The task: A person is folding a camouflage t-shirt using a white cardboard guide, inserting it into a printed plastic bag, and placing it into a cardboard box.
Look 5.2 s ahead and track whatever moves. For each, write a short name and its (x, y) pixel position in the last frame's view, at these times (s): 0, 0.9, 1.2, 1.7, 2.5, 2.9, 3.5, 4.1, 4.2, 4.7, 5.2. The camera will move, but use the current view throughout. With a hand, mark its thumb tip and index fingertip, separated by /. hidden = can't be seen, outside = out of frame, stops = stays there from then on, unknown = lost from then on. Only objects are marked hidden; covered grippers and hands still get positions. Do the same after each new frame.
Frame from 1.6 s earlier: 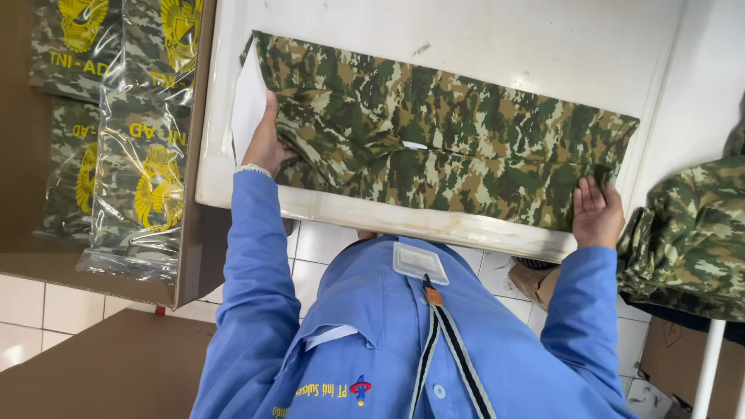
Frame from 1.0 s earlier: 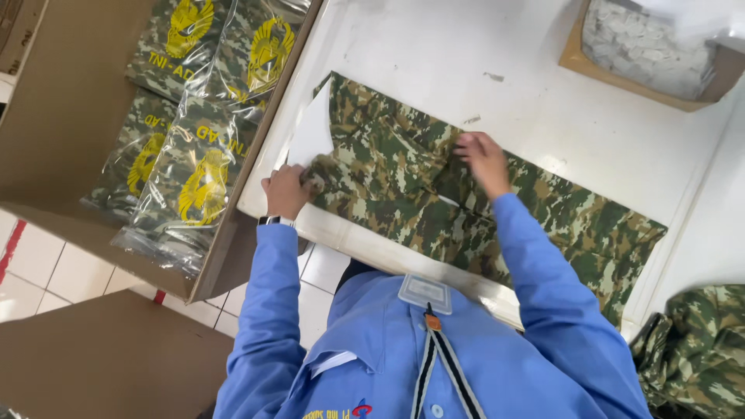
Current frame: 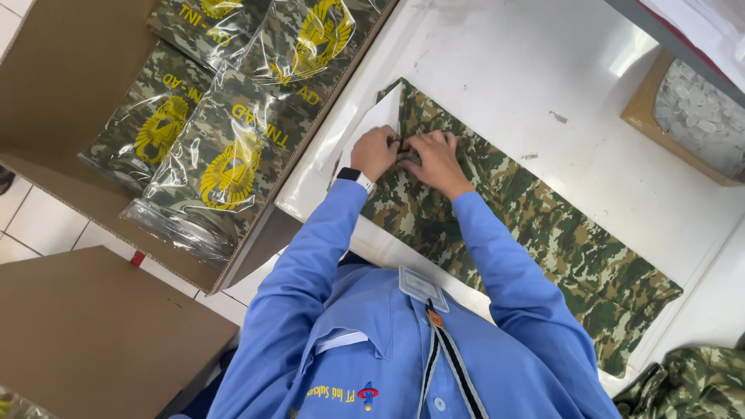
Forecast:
camouflage t-shirt: (518, 233) (511, 217) (507, 219) (502, 222) (499, 200) (498, 200) (500, 197) (493, 216) (490, 214) (495, 221) (507, 227)
small clear plastic clip: hidden hidden hidden hidden (381, 158) (377, 152) (375, 149) stops
left hand: (396, 150)/(394, 144) (388, 165)/(373, 155) (384, 169)/(370, 159) (387, 171)/(375, 161) (383, 170)/(375, 157) (381, 169)/(376, 159) (382, 165)/(373, 157) (392, 168)/(390, 147) (456, 191)/(461, 186) (490, 243)/(486, 238) (497, 245)/(492, 241)
right hand: (406, 170)/(408, 157) (488, 143)/(494, 145) (674, 116)/(680, 111) (683, 117)/(678, 116) (395, 164)/(391, 156) (389, 156)/(386, 160) (398, 176)/(393, 166) (541, 263)/(555, 241) (575, 283)/(583, 259) (645, 336)/(638, 326) (611, 361)/(627, 354)

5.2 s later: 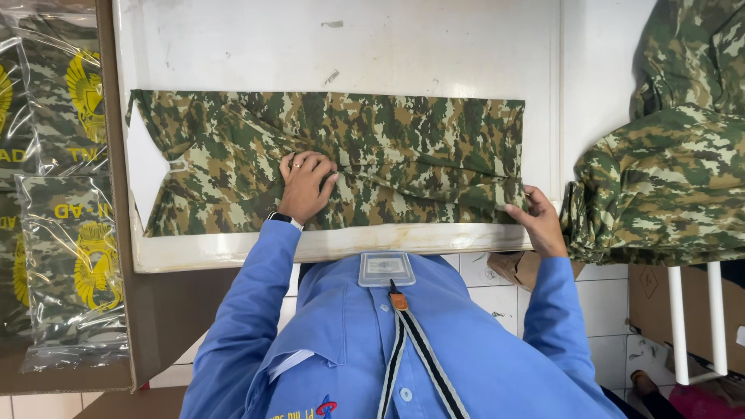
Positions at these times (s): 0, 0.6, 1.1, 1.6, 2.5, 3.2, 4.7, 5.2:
camouflage t-shirt: (338, 157) (323, 148) (198, 170) (308, 165) (327, 144) (322, 134) (333, 137) outside
white cardboard guide: (145, 163) (145, 163) (114, 177) (273, 69) hidden hidden (320, 51) (316, 46)
left hand: (339, 179)/(335, 178) (334, 175)/(335, 168) (223, 218)/(209, 215) (261, 159)/(246, 152) (257, 75)/(260, 87) (252, 85)/(256, 79) (278, 82)/(255, 82) (195, 58)/(181, 46)
right hand: (507, 213)/(517, 198) (476, 140)/(491, 134) (191, 133)/(180, 100) (375, 196)/(396, 185) (384, 73)/(385, 72) (388, 60)/(386, 47) (377, 65)/(395, 57) (408, 28)/(416, 18)

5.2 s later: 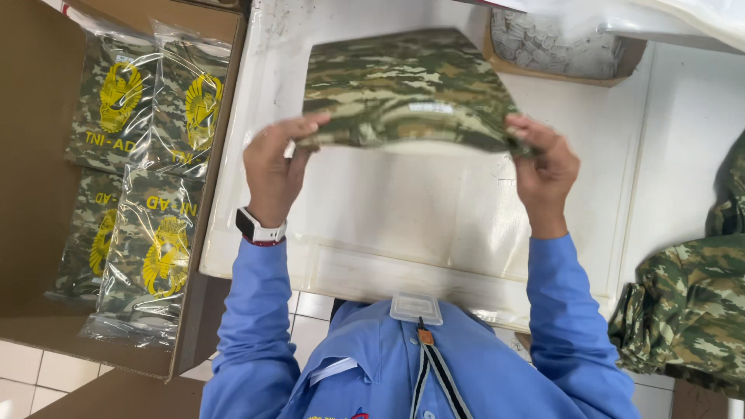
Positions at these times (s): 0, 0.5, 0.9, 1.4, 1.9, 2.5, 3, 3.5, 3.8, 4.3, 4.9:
camouflage t-shirt: (407, 91) (413, 191) stops
white cardboard guide: (425, 148) (419, 284) stops
clear plastic bag with yellow print: hidden hidden outside outside (542, 64) (420, 203) (415, 217) (415, 213) (407, 214) (395, 203) (361, 178)
left hand: (326, 142)/(321, 135) (350, 279)/(362, 274) (345, 282)/(360, 272) (344, 281)/(360, 272) (362, 238)/(377, 223) (349, 257)/(346, 251) (371, 252)/(366, 264) (367, 249)/(370, 259) (365, 248)/(367, 253) (355, 258)/(335, 252) (299, 225)/(311, 217)
right hand: (508, 145)/(518, 141) (490, 278)/(476, 276) (590, 4)/outside outside (430, 199)/(439, 190) (447, 294)/(439, 287) (373, 267)/(371, 269) (375, 268)/(375, 250) (385, 248)/(386, 259) (361, 232)/(365, 237) (429, 219)/(418, 215)

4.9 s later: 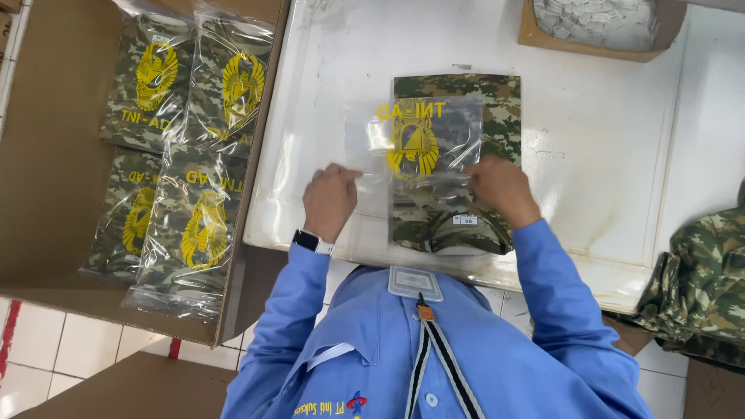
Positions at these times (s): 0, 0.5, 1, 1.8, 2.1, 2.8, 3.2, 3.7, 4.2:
clear plastic bag with yellow print: (412, 145) (409, 129) (410, 85) (454, 16) (454, 20) (453, 17) (461, 23) (473, 25) (472, 29)
left hand: (352, 191)/(362, 184) (359, 222)/(371, 203) (358, 154)/(378, 145) (394, 71)/(397, 41) (393, 70)/(397, 42) (414, 66)/(405, 59) (402, 77)/(403, 52) (401, 79)/(402, 64) (401, 83)/(398, 66)
right hand: (477, 186)/(465, 183) (472, 202)/(470, 192) (485, 154)/(490, 149) (472, 104)/(474, 97) (470, 105)/(471, 103) (457, 76)/(484, 53) (524, 81)/(530, 79) (516, 113)/(519, 118) (396, 133)/(395, 133)

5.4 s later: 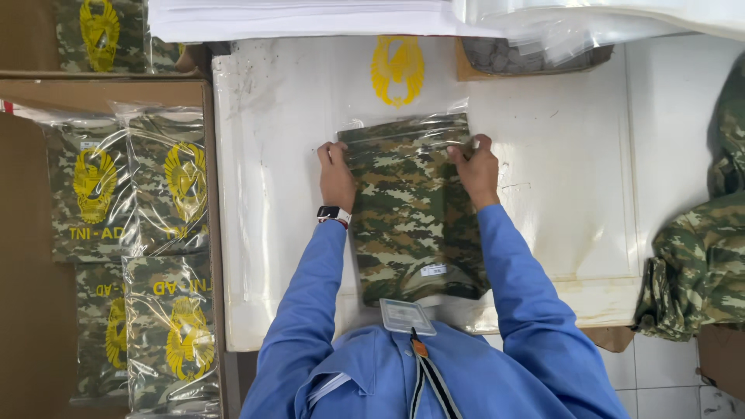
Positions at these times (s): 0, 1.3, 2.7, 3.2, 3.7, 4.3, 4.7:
camouflage t-shirt: (413, 207) (412, 247) (502, 231) (295, 250) (98, 263) (173, 186) (159, 200)
clear plastic bag with yellow print: (399, 76) (412, 248) (513, 225) (299, 241) (104, 253) (175, 183) (163, 196)
left hand: (343, 178)/(343, 156) (338, 350)/(329, 362) (408, 294)/(402, 281) (278, 326)/(266, 312) (136, 320)/(123, 323) (181, 239)/(187, 250) (197, 265)/(169, 268)
right hand: (451, 154)/(480, 144) (467, 360)/(474, 367) (548, 268)/(567, 264) (347, 260)/(378, 230) (317, 261)/(315, 247) (314, 255)/(310, 240) (320, 253)/(316, 238)

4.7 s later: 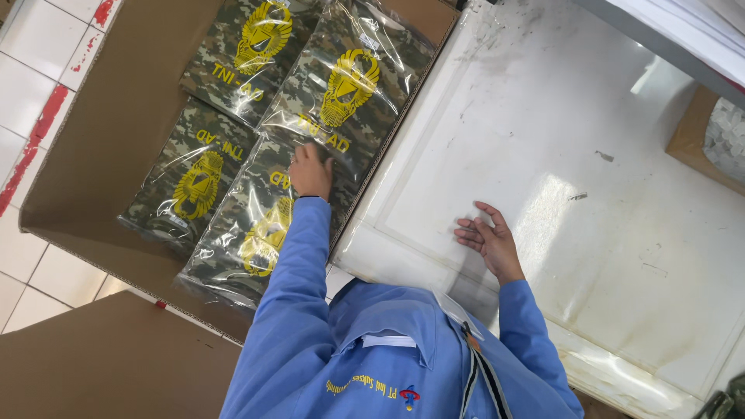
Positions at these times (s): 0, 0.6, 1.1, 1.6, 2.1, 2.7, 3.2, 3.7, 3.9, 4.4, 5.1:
left hand: (333, 168)/(311, 156) (338, 182)/(344, 171) (527, 319)/(548, 325) (565, 347)/(575, 359) (662, 367)/(675, 378) outside outside outside outside (737, 396)/outside outside
right hand: (479, 226)/(479, 210) (546, 254)/(551, 240) (740, 416)/outside outside outside outside outside outside outside outside outside

